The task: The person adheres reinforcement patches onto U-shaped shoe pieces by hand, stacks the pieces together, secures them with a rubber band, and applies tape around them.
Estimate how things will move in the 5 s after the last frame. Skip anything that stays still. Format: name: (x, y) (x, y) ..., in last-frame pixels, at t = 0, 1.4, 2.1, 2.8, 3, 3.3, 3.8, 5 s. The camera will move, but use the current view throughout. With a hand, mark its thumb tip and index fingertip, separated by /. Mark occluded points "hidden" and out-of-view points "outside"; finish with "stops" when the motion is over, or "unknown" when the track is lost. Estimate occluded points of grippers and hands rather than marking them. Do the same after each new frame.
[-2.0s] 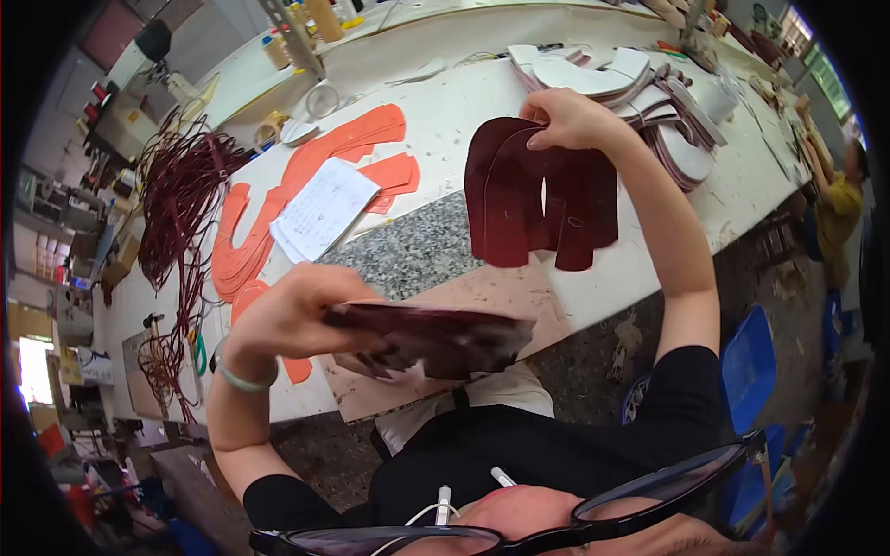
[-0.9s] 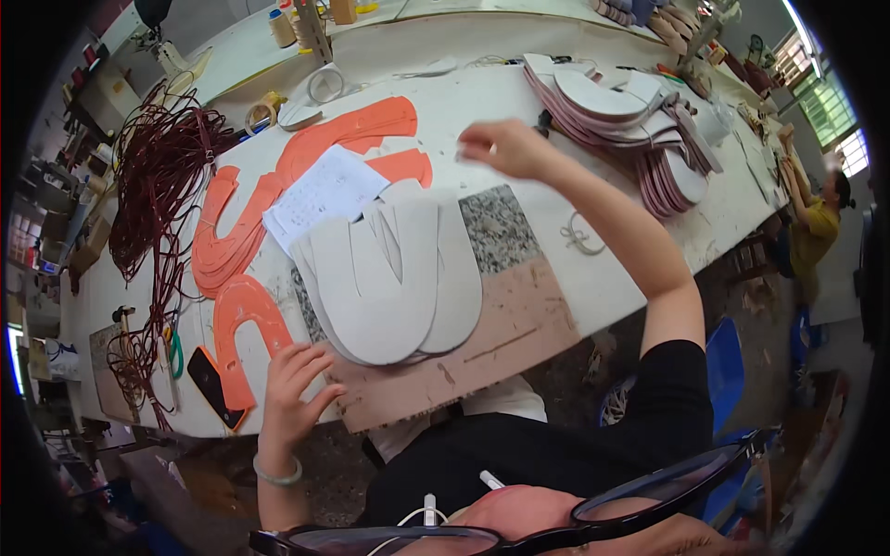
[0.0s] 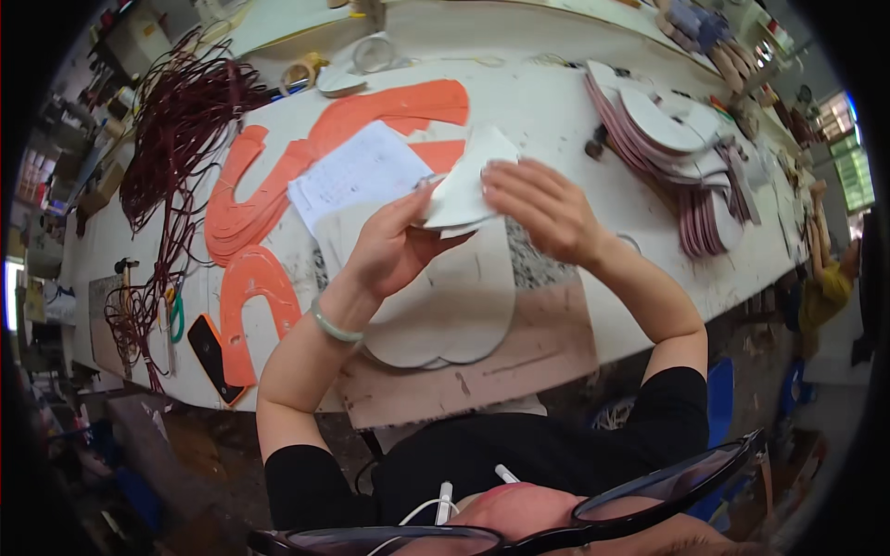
stack of half-moon patches: (456, 202) (553, 330) (295, 322) (281, 324) stops
small bundle of curved white patches: (487, 150) (567, 228) stops
white half-moon patch: hidden (544, 317) (416, 368) (410, 343) (410, 366) (410, 334) (410, 332) (393, 332)
left hand: (422, 186)/(454, 184) (535, 280)/(545, 274) (283, 289)/(271, 264) (372, 330)/(377, 310) (374, 353)/(376, 327) (372, 318)/(372, 293) (374, 318)/(373, 294) (349, 299)/(345, 288)
right hand: (517, 196)/(498, 181) (566, 279)/(573, 244) (429, 328)/(418, 313) (445, 318)/(447, 285) (450, 347)/(450, 311) (447, 324)/(453, 293) (444, 321)/(451, 292) (421, 376)/(408, 336)

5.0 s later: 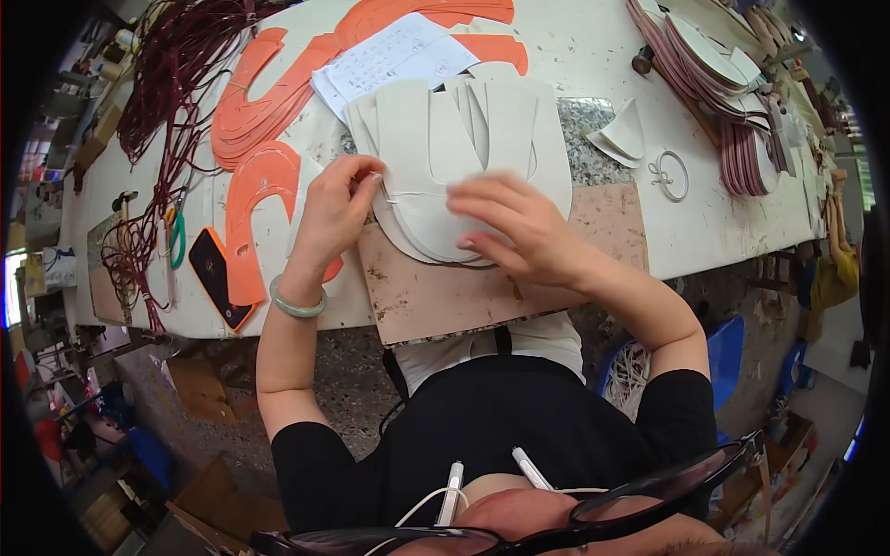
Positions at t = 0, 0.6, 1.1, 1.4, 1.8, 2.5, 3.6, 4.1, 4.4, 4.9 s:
stack of half-moon patches: (306, 181) (306, 181) (306, 181) (306, 181) (310, 214) (417, 215) (530, 219) (537, 220) (518, 223) (576, 246)
U-shaped shoe piece: (445, 192) (445, 192) (445, 192) (445, 192) (477, 82) (549, 58) stops
white half-moon patch: (434, 225) (428, 220) (428, 220) (428, 220) (493, 120) hidden hidden hidden hidden hidden
left hand: (383, 187)/(378, 177) (408, 189)/(393, 173) (402, 189)/(390, 176) (394, 185)/(389, 177) (312, 178)/(288, 167) (412, 215)/(406, 174) (482, 208)/(471, 191) (491, 231)/(499, 214) (480, 229)/(484, 200) (479, 260)/(486, 223)
right hand: (468, 274)/(452, 229) (448, 235)/(451, 178) (446, 236)/(450, 180) (447, 236)/(450, 180) (515, 84)/(506, 66) (452, 197)/(433, 169) (539, 203)/(540, 189) (539, 230)/(541, 205) (536, 232)/(527, 195) (599, 245)/(600, 232)

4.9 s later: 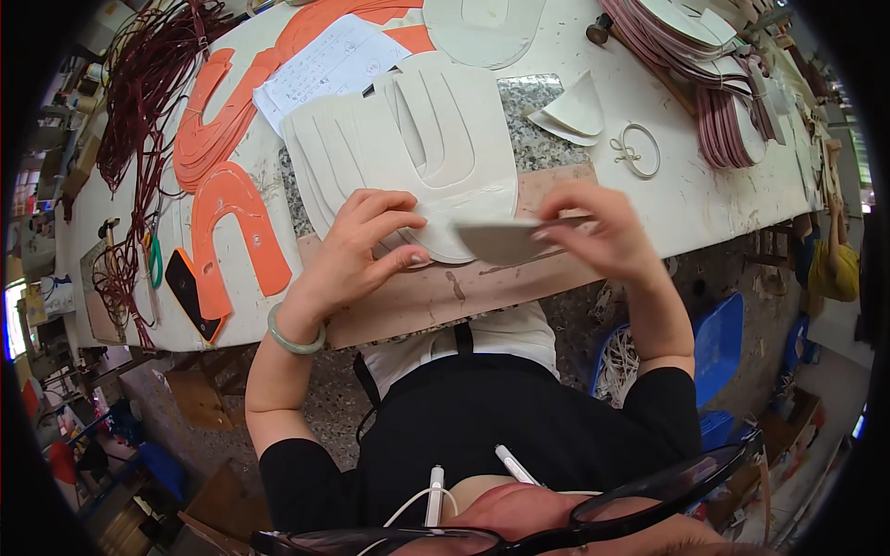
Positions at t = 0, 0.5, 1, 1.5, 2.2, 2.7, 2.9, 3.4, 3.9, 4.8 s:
stack of half-moon patches: (508, 240) (569, 185) (569, 185) (569, 185) (569, 185) (564, 187) (540, 192) (425, 221) stops
U-shaped shoe piece: (453, 192) (453, 192) (453, 192) (453, 192) (466, 33) (491, 41) stops
white half-moon patch: (452, 222) (452, 222) (452, 222) (452, 222) (479, 62) hidden hidden hidden hidden hidden
left hand: (417, 260)/(420, 222) (394, 199)/(401, 182) (392, 203)/(393, 174) (396, 218)/(396, 173) (324, 215)/(312, 178) (432, 217)/(435, 177) (472, 203)/(475, 132) (382, 209)/(380, 194) (389, 206)/(376, 189) (398, 241)/(394, 201)
right hand: (545, 234)/(544, 220) (458, 232)/(438, 225) (450, 214)/(440, 210) (610, 355)/(603, 336) (477, 31)/outside (590, 190)/(598, 173) (577, 198)/(584, 180) (452, 199)/(465, 193) (456, 198)/(468, 192) (462, 230)/(450, 186)

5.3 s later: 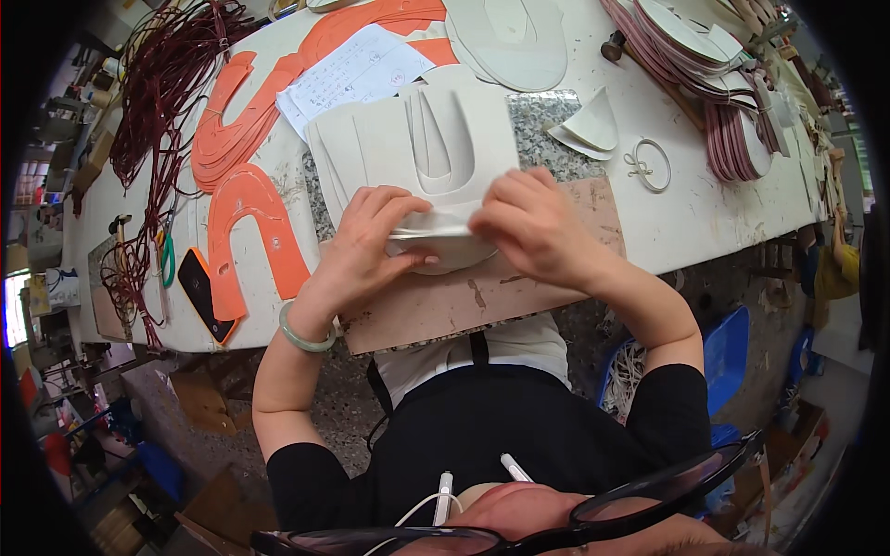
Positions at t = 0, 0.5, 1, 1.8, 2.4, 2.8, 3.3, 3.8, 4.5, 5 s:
stack of half-moon patches: (445, 239) (572, 197) (572, 197) (572, 197) (552, 192) (445, 229) (441, 232) (442, 238) (543, 244) (598, 198)
U-shaped shoe piece: (445, 199) (445, 199) (445, 199) (520, 44) (518, 58) stops
white half-moon patch: hidden (449, 236) (449, 236) (523, 70) hidden hidden hidden hidden hidden hidden
left hand: (427, 256)/(424, 211) (397, 220)/(403, 193) (387, 194)/(396, 171) (386, 223)/(375, 176) (454, 213)/(447, 153) (400, 222)/(406, 209) (400, 227)/(393, 212) (406, 255)/(406, 233) (410, 257)/(401, 211) (382, 216)/(393, 202)
right hand: (487, 233)/(488, 225) (516, 221)/(512, 192) (567, 359)/(575, 339) (534, 56)/(533, 23) (602, 193)/(606, 179) (477, 212)/(482, 204) (466, 219)/(474, 208) (476, 236)/(462, 206) (585, 235)/(588, 212) (471, 213)/(469, 193)

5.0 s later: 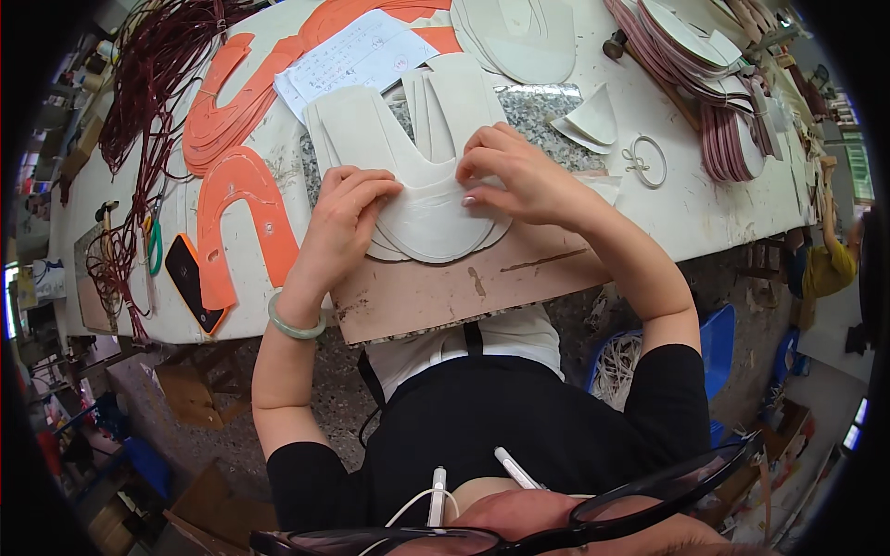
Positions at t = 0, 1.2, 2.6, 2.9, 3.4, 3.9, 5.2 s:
stack of half-moon patches: (598, 190) (598, 190) (468, 186) (468, 190) (469, 196) (464, 201) (595, 174)
U-shaped shoe piece: (434, 174) (426, 103) (493, 50) stops
white half-moon patch: (437, 225) (437, 147) hidden hidden hidden hidden hidden
left hand: (381, 202)/(392, 188) (319, 217)/(309, 182) (424, 188)/(420, 168) (422, 192)/(412, 173) (444, 245)/(452, 215) (433, 211)/(426, 180) (416, 179)/(417, 155)
right hand: (472, 201)/(470, 181) (458, 141)/(450, 104) (493, 167)/(496, 163) (489, 171)/(494, 164) (508, 202)/(493, 181) (486, 200)/(480, 162) (519, 253)/(497, 196)

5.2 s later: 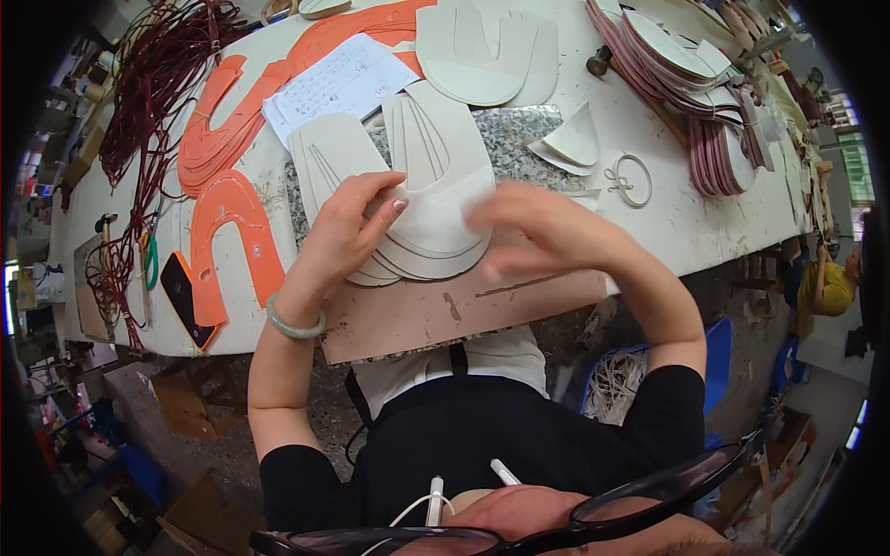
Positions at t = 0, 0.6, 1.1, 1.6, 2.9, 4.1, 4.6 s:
stack of half-moon patches: (573, 200) (573, 200) (551, 214) (473, 212) (438, 238) (373, 171) (362, 164)
U-shaped shoe piece: (431, 202) (440, 56) (502, 75) stops
white half-moon patch: (438, 225) (457, 93) hidden hidden hidden hidden hidden
left hand: (397, 206)/(399, 182) (328, 207)/(317, 175) (420, 216)/(425, 180) (452, 216)/(457, 191) (411, 252)/(403, 216) (348, 187)/(354, 183) (331, 185)/(336, 167)
right hand: (495, 280)/(474, 223) (460, 48)/(452, 27) (589, 202)/(593, 176) (508, 199)/(512, 188) (469, 242)/(460, 208) (485, 228)/(484, 218) (446, 271)/(435, 226)

